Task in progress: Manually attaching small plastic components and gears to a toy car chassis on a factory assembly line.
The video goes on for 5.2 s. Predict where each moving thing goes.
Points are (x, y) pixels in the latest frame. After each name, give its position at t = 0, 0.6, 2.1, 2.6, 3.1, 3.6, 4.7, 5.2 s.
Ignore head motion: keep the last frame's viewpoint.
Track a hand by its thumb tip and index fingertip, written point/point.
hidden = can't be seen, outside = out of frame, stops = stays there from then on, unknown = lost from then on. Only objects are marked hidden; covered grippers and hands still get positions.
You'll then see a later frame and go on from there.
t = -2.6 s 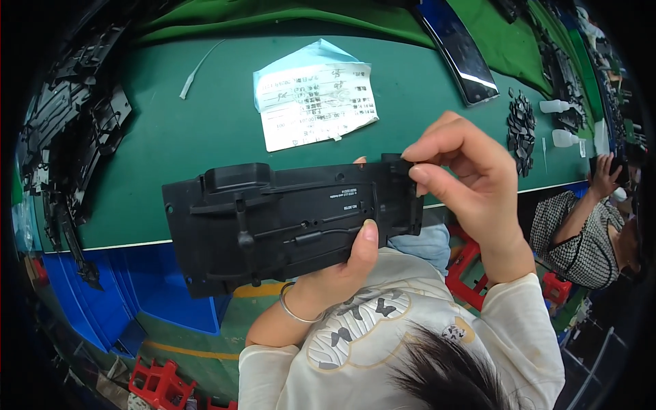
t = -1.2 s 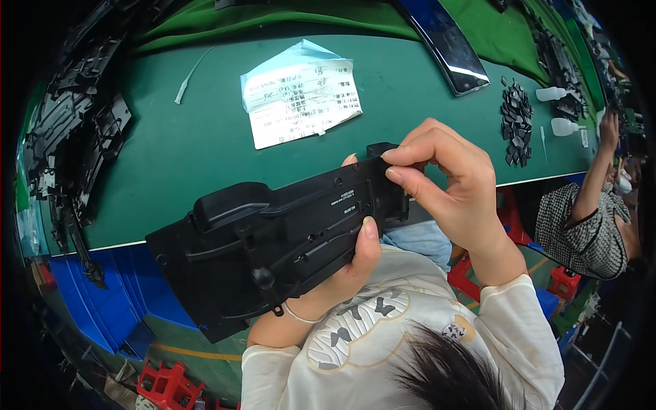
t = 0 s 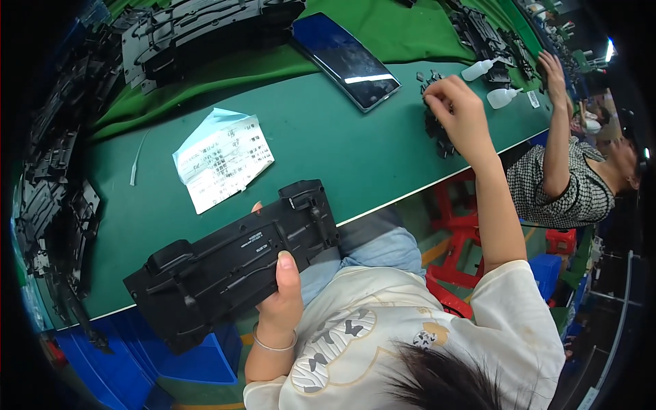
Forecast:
black toy car chassis: (236, 264) (243, 271) (249, 266) (247, 267) (230, 266) (232, 277) (233, 279) (235, 281)
small black plastic component: (313, 202) (307, 203) (313, 197) (313, 197) (290, 192) (292, 195) (295, 193) (298, 193)
small black plastic component: hidden (281, 159) hidden (247, 144) (329, 248) (323, 252) (320, 255) (328, 255)
left hand: (287, 259)/(250, 213) (301, 254)/(277, 214) (307, 252)/(303, 231) (308, 252)/(301, 222) (292, 253)/(277, 210) (295, 254)/(298, 237) (295, 250)/(286, 221) (299, 248)/(288, 210)
right hand: (431, 98)/(434, 93) (292, 153)/(291, 144) unknown

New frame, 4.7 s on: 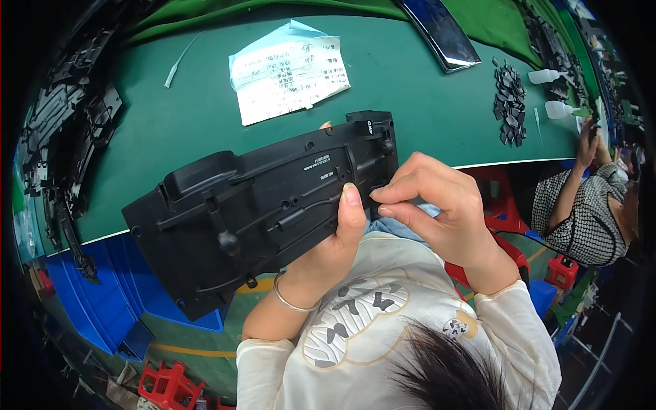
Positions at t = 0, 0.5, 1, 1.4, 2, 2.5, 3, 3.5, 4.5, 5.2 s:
black toy car chassis: (269, 210) (270, 214) (268, 216) (264, 205) (268, 210) (269, 221) (311, 260) (321, 254) (324, 255) (312, 230)
small black plastic component: (368, 127) (370, 129) (371, 133) (363, 129) (369, 130) (372, 132) (393, 142) (398, 141) (390, 143) (392, 143)
small black plastic component: (375, 203) (384, 205) (374, 203) (366, 202) (371, 203) (376, 207) (396, 213) (398, 213) (397, 217) (397, 210)
left hand: (353, 189)/(348, 156) (356, 188)/(352, 146) (358, 193)/(344, 134) (354, 192)/(345, 134) (356, 190)/(349, 138) (362, 193)/(353, 146) (382, 208)/(360, 147) (376, 211)/(372, 136) (384, 211)/(368, 146) (386, 204)/(371, 142)
right hand: (385, 212)/(385, 197) (386, 211)/(394, 203) (383, 208)/(392, 208) (379, 210)/(391, 207) (379, 208)/(388, 206) (383, 210)/(392, 208) (398, 210)/(409, 200) (393, 152)/(404, 155) (395, 153)/(403, 155) (393, 155)/(400, 148)

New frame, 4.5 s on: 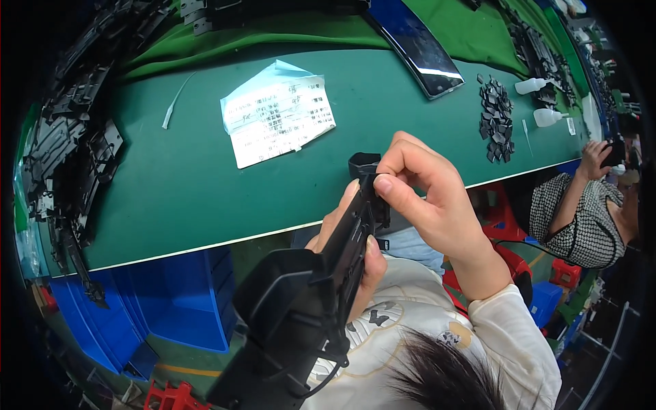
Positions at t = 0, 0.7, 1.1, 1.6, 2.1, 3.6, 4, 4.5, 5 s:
black toy car chassis: (318, 282) (305, 261) (238, 159) outside outside outside hidden hidden hidden
black toy car chassis: hidden hidden hidden hidden outside (319, 202) (283, 214) (271, 210) (271, 208)
small black plastic component: hidden hidden hidden hidden hidden hidden (356, 87) (311, 103) (303, 109)
left hand: (372, 239)/(354, 180) (373, 233)/(356, 177) (362, 208)/(338, 142) (335, 176)/(322, 150) (333, 187)/(321, 165) (351, 235)/(337, 144) (321, 236)/(319, 176) (324, 228)/(323, 178) (329, 228)/(329, 175)
right hand: (380, 184)/(388, 185) (379, 186)/(386, 178) (437, 109)/(417, 104) outside outside (471, 76)/(478, 73) (373, 88)/(364, 85) (327, 99)/(319, 90) (318, 103)/(313, 94)

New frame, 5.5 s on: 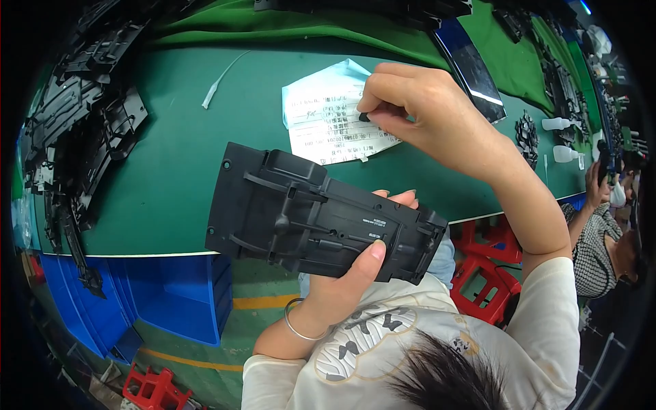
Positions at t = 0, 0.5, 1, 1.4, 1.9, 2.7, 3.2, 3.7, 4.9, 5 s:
black toy car chassis: (328, 221) (332, 224) (330, 224) (325, 220) (327, 219) (332, 266) (332, 269) (340, 275) (351, 284) (351, 284)
small black plastic component: (364, 117) (415, 92) (385, 109) (362, 113) (374, 109) (423, 204) (423, 202) (422, 203) (440, 213) (435, 210)
right hand: (380, 114)/(377, 105) (435, 90)/(404, 86) (391, 94)/(389, 99) (372, 112)/(371, 103) (389, 109)/(385, 97) (432, 212)/(432, 199) (430, 211)/(434, 199) (431, 213)/(440, 201) (441, 220)/(450, 210) (439, 218)/(448, 211)

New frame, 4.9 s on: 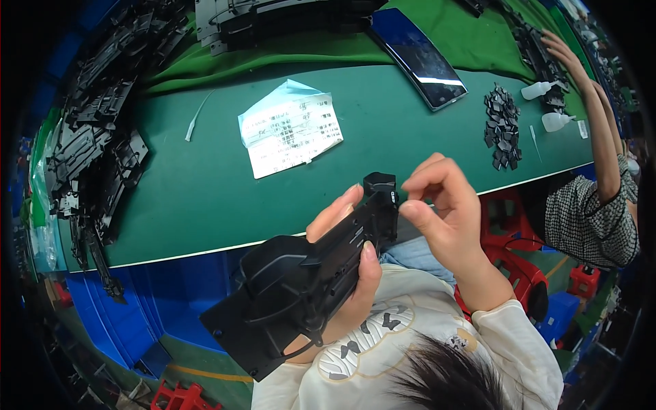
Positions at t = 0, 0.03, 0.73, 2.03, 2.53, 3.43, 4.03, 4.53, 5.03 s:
black toy car chassis: (310, 272) (309, 271) (286, 235) (297, 229) (299, 235) (298, 236) (272, 242) (279, 251) (281, 253)
small black plastic component: (393, 199) (391, 197) (363, 191) (379, 192) (380, 191) (382, 192) (352, 166) stops
small black plastic component: hidden hidden hidden (345, 123) (316, 122) (318, 124) (390, 219) (381, 230) (376, 232)
left hand: (373, 246)/(351, 198) (373, 248)/(352, 199) (331, 233)/(303, 196) (344, 233)/(322, 196) (352, 234)/(343, 209) (354, 234)/(351, 222) (345, 234)/(328, 200) (352, 235)/(343, 204) (348, 231)/(345, 206)
right hand: (396, 205)/(406, 195) (396, 204)/(406, 196) (445, 158)/(450, 143) (354, 121)/(348, 114) (329, 121)/(326, 112) (328, 119)/(323, 110) (398, 225)/(395, 205) (387, 240)/(390, 226) (382, 241)/(385, 229)

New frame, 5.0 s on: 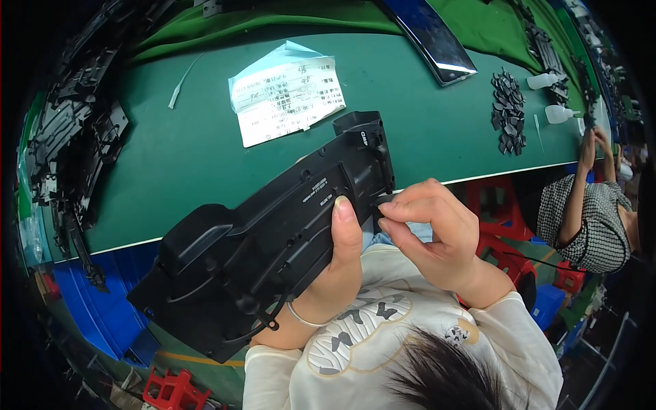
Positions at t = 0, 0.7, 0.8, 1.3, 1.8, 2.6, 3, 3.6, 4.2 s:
black toy car chassis: (275, 234) (279, 237) (278, 237) (272, 232) (269, 232) (268, 233) (279, 177) outside outside
small black plastic component: (363, 138) (370, 142) (368, 142) (366, 138) (361, 137) (360, 133) (400, 122) hidden hidden
small black plastic component: (380, 211) (377, 210) (376, 210) (375, 209) (372, 209) (373, 205) (412, 182) hidden hidden
left hand: (353, 209)/(349, 180) (351, 205)/(350, 174) (350, 204)/(352, 171) (362, 206)/(359, 173) (352, 202)/(349, 173) (357, 201)/(353, 169) (348, 176)/(311, 134) (375, 182)/(361, 149) (312, 167)/(303, 154)
right hand: (385, 221)/(391, 208) (395, 221)/(391, 207) (393, 218)/(392, 205) (384, 212)/(396, 207) (384, 211)/(395, 208) (385, 207)/(396, 202) (420, 144)/(417, 146) outside outside

